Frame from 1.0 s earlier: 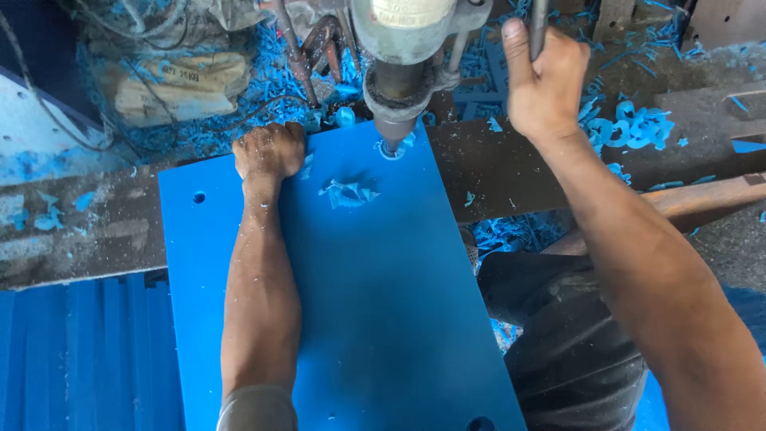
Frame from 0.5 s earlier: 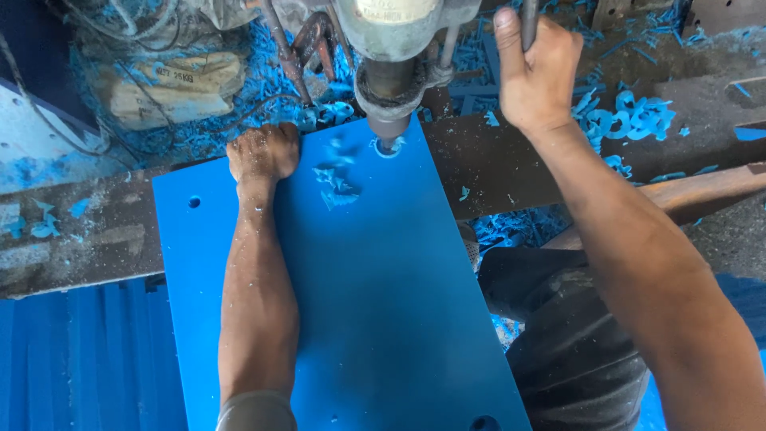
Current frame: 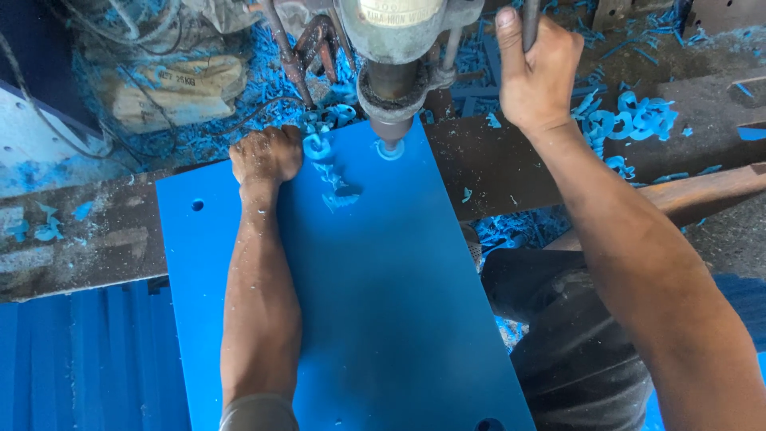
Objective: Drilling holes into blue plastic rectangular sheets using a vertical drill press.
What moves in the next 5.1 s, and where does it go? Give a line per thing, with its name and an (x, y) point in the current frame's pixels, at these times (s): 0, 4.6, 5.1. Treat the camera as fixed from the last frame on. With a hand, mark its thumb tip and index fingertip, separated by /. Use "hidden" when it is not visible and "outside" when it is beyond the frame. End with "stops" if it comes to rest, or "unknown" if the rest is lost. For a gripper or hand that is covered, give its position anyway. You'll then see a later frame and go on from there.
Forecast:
left hand: (287, 128)/(279, 145) (290, 152)/(294, 150) (289, 143)/(293, 143)

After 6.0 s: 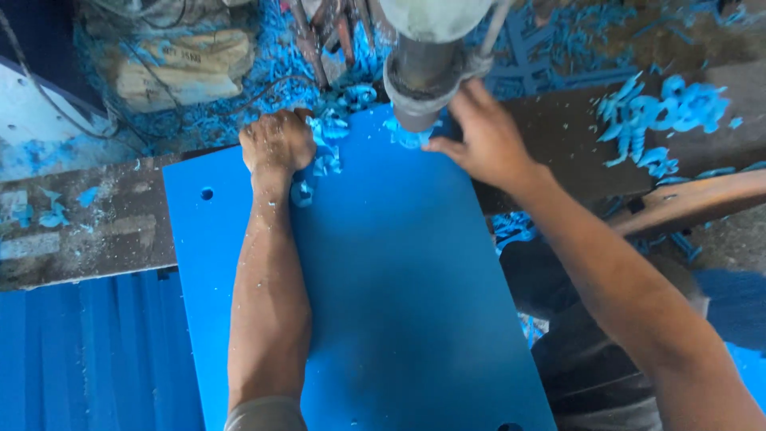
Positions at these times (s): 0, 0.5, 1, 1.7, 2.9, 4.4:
blue plastic sheet: (359, 305) (351, 304) (352, 301) (347, 301) (346, 297) (296, 325)
metal drill press feed handle: hidden hidden hidden hidden (668, 95) (595, 79)
curled blue plastic shaving: (409, 134) (409, 134) (436, 130) (447, 124) hidden hidden
left hand: (299, 119)/(294, 121) (298, 121)/(303, 116) (299, 121)/(297, 125) (297, 115)/(289, 126) (291, 114)/(283, 129) outside
right hand: (429, 143)/(450, 79) (476, 135)/(489, 96) (443, 131)/(450, 123) (452, 123)/(460, 112) outside (626, 49)/(588, 99)

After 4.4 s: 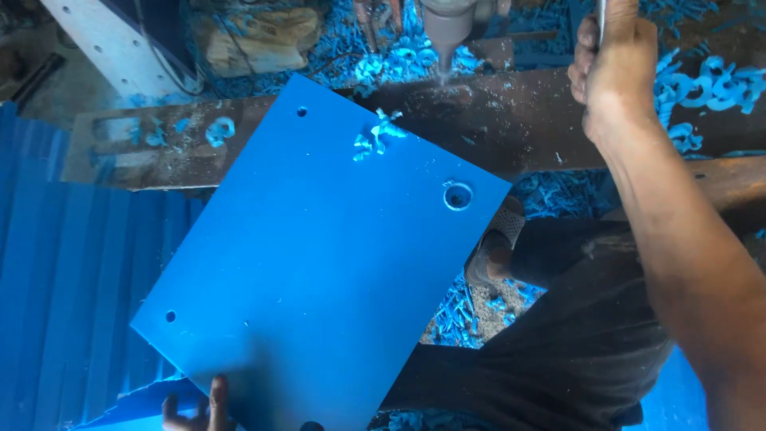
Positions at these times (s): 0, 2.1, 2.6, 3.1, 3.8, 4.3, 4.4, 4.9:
blue plastic sheet: (317, 266) (382, 233) (384, 246) (383, 244) (386, 249) stops
metal drill press feed handle: (602, 24) outside outside outside outside outside outside outside
left hand: outside/(283, 418) (284, 198)/(240, 169) (364, 73)/(356, 79) (361, 74)/(354, 85) (353, 83)/(351, 89) stops

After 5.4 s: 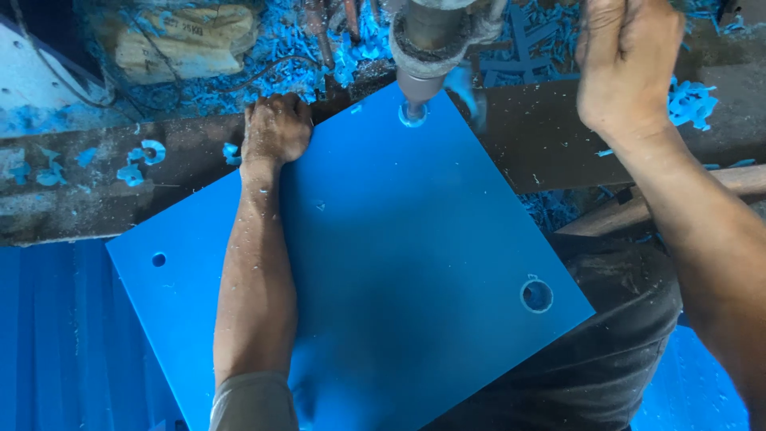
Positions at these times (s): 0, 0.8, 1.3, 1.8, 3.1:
metal drill press feed handle: (627, 22) (613, 30) (597, 24) (594, 20) (582, 13)
right hand: outside/(588, 44) outside/(593, 37) outside/(588, 15) outside/(584, 23) outside/(575, 15)

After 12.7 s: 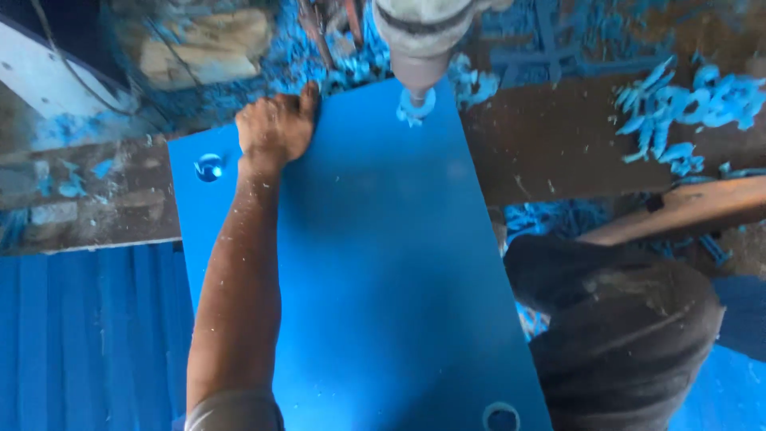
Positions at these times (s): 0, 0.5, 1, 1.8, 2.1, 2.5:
metal drill press feed handle: hidden (579, 67) (596, 45) (627, 4) (613, 8) (612, 12)

